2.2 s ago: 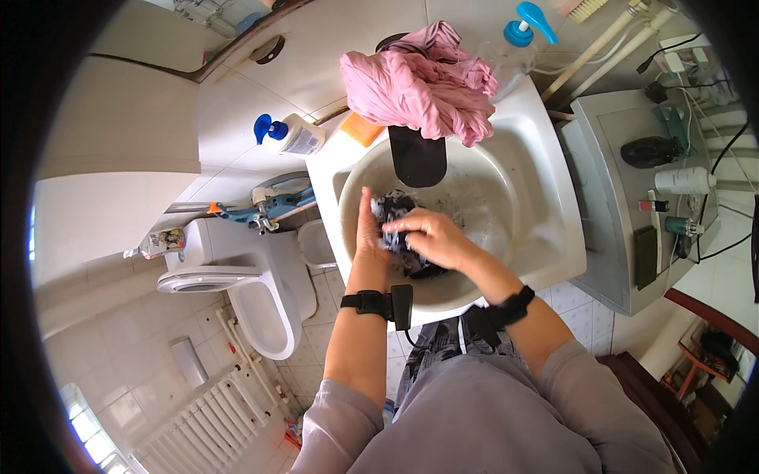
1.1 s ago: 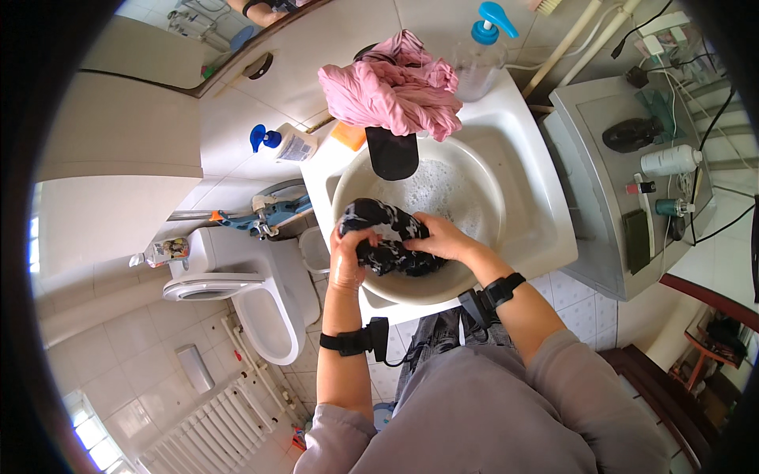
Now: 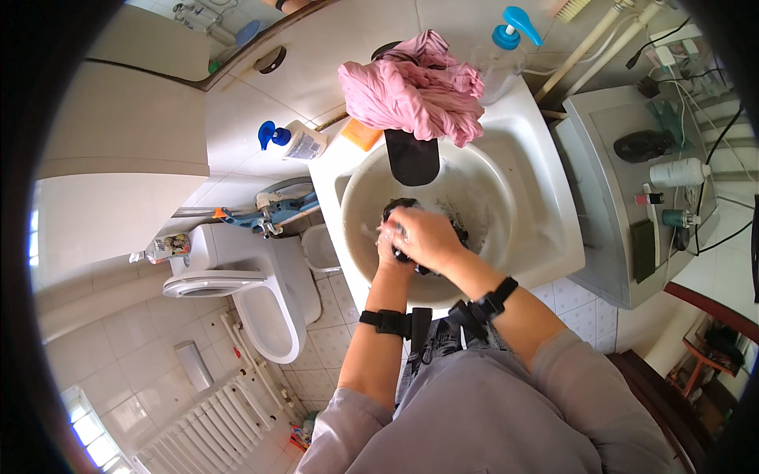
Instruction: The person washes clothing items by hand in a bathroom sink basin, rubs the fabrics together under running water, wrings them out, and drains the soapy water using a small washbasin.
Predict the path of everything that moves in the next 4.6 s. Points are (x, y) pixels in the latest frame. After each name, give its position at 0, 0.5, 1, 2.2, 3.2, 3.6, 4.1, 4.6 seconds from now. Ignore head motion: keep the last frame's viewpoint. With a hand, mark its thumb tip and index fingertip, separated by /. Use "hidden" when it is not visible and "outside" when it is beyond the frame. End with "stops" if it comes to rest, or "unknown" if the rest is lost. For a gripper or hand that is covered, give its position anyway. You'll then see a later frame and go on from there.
black and white patterned garment: (406, 231) (417, 236) (408, 228) (424, 219) (419, 245) (423, 226) (429, 247) (430, 242)
left hand: (390, 219)/(402, 212) (406, 238)/(391, 207) (389, 215)/(393, 203) (388, 222)/(377, 206) (388, 209)/(400, 208) (377, 208)/(367, 197) (310, 234)/(290, 203) (411, 263)/(390, 209)
right hand: (391, 229)/(398, 222) (431, 239)/(436, 214) (391, 265)/(388, 248) (447, 197)/(437, 180) (404, 202)/(413, 196) (454, 225)/(451, 195) (448, 221)/(433, 216) (459, 211)/(438, 223)

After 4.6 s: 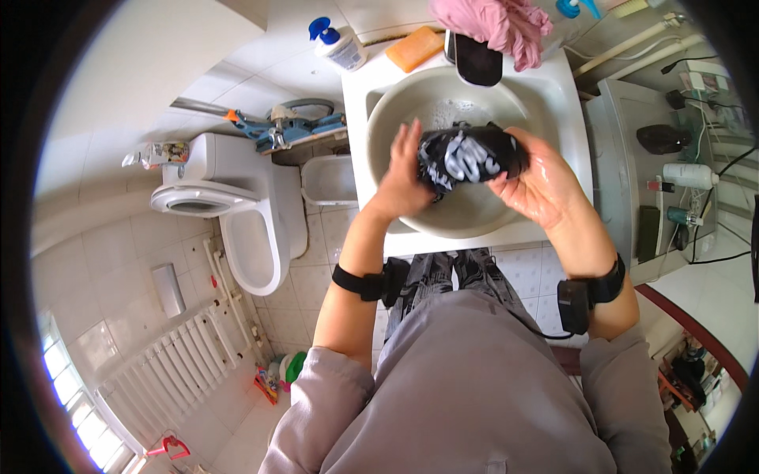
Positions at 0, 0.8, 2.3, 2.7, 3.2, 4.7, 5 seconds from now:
black and white patterned garment: (467, 156) (470, 171) (433, 164) (426, 165) (434, 151) (441, 168) (433, 176)
left hand: (437, 181)/(429, 123) (464, 207)/(461, 168) (378, 129)/(405, 116) (444, 137)/(429, 128) (439, 133)/(418, 111) (455, 158)/(440, 152) (421, 145)/(424, 144)
right hand: (506, 128)/(486, 132) (479, 158)/(458, 163) (485, 158)/(429, 174) (422, 199)/(424, 176) (463, 155)/(458, 153) (417, 229)/(423, 225) (447, 166)/(455, 154)

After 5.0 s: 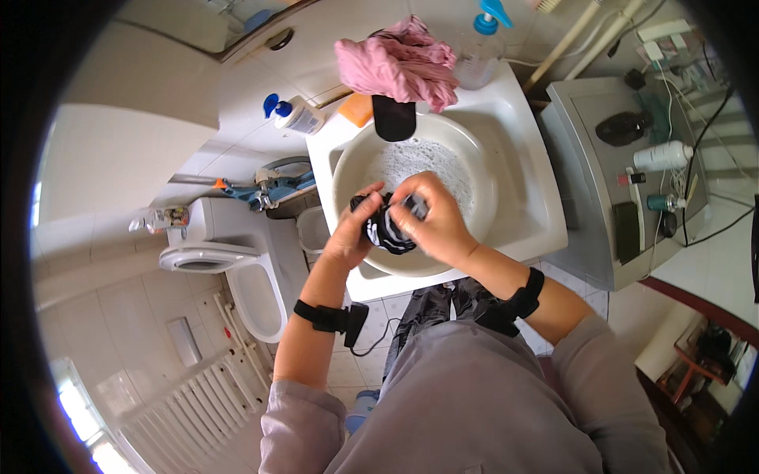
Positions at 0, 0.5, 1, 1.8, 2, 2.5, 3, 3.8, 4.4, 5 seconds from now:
black and white patterned garment: (388, 225) (387, 272) (389, 281) (354, 399) (332, 434) (343, 450) (339, 442) (326, 432) (318, 431) (304, 402)
cream plastic washbasin: (415, 192) (418, 192) (423, 192) (360, 316) (332, 329) (301, 330) (311, 284) (274, 274) (269, 260) (298, 253)
left hand: (375, 197)/(382, 194) (355, 265)/(370, 258) (350, 277)/(365, 247) (312, 397)/(323, 353) (295, 431)/(294, 389) (323, 456)/(324, 433) (318, 447)/(327, 425) (303, 434)/(313, 413) (294, 435)/(305, 412) (283, 406)/(288, 389)
right hand: (394, 216)/(398, 204) (477, 202)/(479, 200) (499, 218)/(490, 209) (464, 326)/(457, 301) (406, 355)/(401, 334) (336, 336)/(336, 335) (335, 295)/(338, 299) (310, 301)/(301, 307) (295, 307)/(284, 315) (384, 273)/(386, 266)

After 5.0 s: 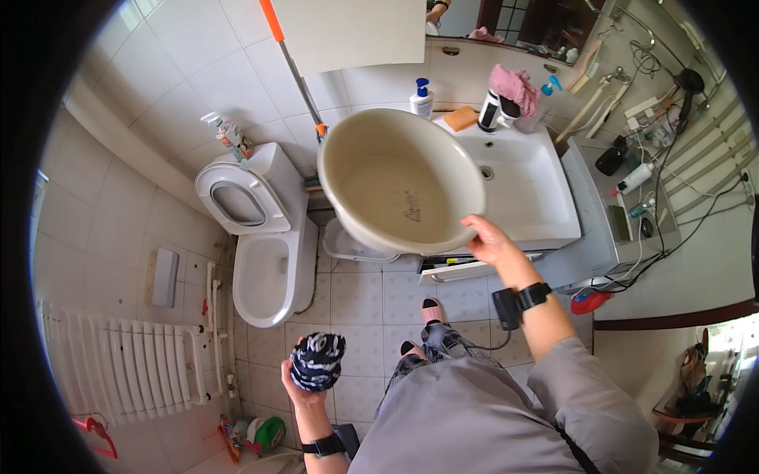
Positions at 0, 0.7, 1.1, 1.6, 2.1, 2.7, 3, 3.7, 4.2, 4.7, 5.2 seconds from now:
black and white patterned garment: (317, 360) (381, 263) (405, 255) (397, 280) (392, 284) (389, 264) (386, 261) (380, 263) (368, 261) (364, 257) (375, 257)
cream plastic washbasin: (401, 182) (486, 179) (482, 188) (481, 189) (479, 191) (534, 179) (518, 178) (508, 177) (470, 169) (469, 161) (482, 175)
left hand: (286, 358)/(302, 340) (348, 264)/(366, 254) (377, 256)/(390, 246) (370, 286)/(382, 272) (364, 289)/(377, 276) (360, 263)/(376, 256) (357, 263)/(374, 256) (353, 262)/(372, 256) (339, 262)/(359, 257) (337, 255)/(356, 250) (348, 255)/(368, 248)
right hand: (462, 220)/(462, 219) (520, 203)/(515, 205) (519, 199)/(518, 199) (500, 128)/(496, 131) (522, 190)/(529, 185) (576, 202)/(573, 197) (567, 202)/(564, 195) (555, 209)/(551, 204) (509, 219)/(497, 219) (495, 224)/(473, 226) (520, 211)/(514, 208)

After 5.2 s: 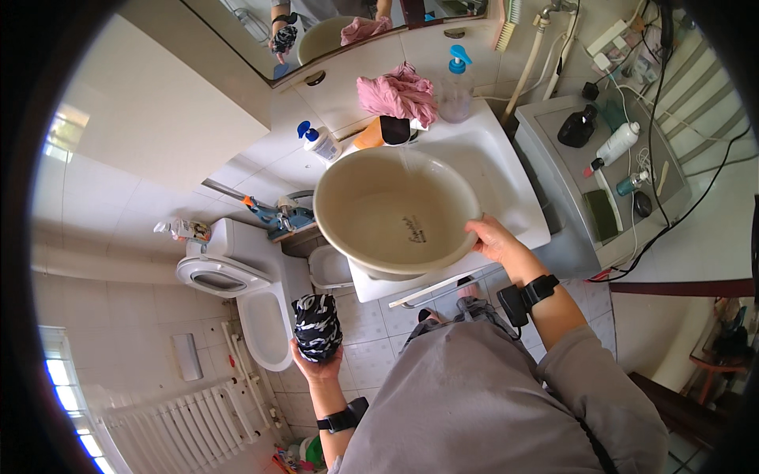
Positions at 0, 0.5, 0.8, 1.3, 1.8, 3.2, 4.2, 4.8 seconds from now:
black and white patterned garment: (317, 327) (332, 317) (345, 296) (410, 226) (391, 253) (359, 316) (423, 234) (420, 232)
pink garment: (397, 96) (397, 96) (397, 96) (397, 96) (391, 93) (449, 159) (446, 197) (446, 197)
cream plastic washbasin: (397, 212) (424, 201) stops
left hand: (290, 337)/(310, 320) (304, 326)/(322, 311) (314, 306)/(329, 297) (396, 246)/(373, 218) (356, 269)/(359, 258) (334, 334)/(343, 321) (406, 254)/(400, 237) (333, 335)/(332, 329)
right hand: (465, 228)/(460, 223) (476, 214)/(478, 201) (474, 213)/(491, 198) (428, 199)/(429, 189) (407, 115)/(420, 72) (454, 152)/(449, 139) (473, 226)/(470, 215) (468, 230)/(464, 222)

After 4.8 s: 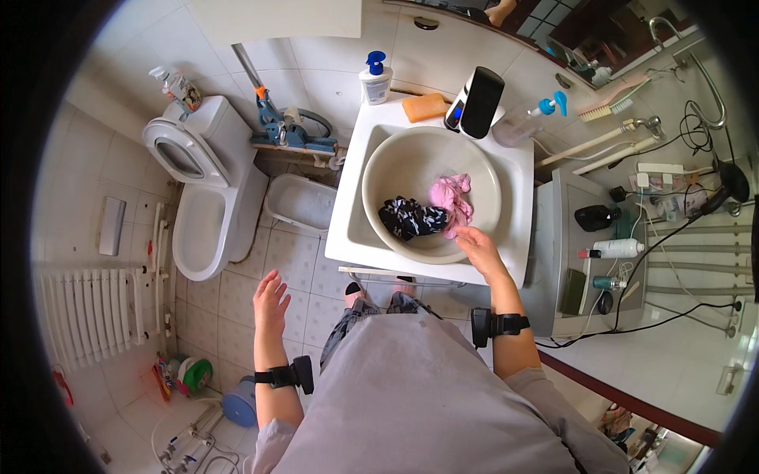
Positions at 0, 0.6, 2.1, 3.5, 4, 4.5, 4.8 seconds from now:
left hand: (279, 277)/(278, 269) (291, 270)/(291, 263) (290, 268)/(289, 260) (283, 295)/(285, 288) (310, 326)/(308, 315) (348, 355)/(343, 342) (349, 355)/(345, 342)
right hand: (457, 241)/(455, 231) (462, 248)/(461, 238) (448, 250)/(448, 240) (465, 299)/(466, 288) (498, 330)/(497, 316) (529, 368)/(529, 358) (524, 372)/(522, 362)

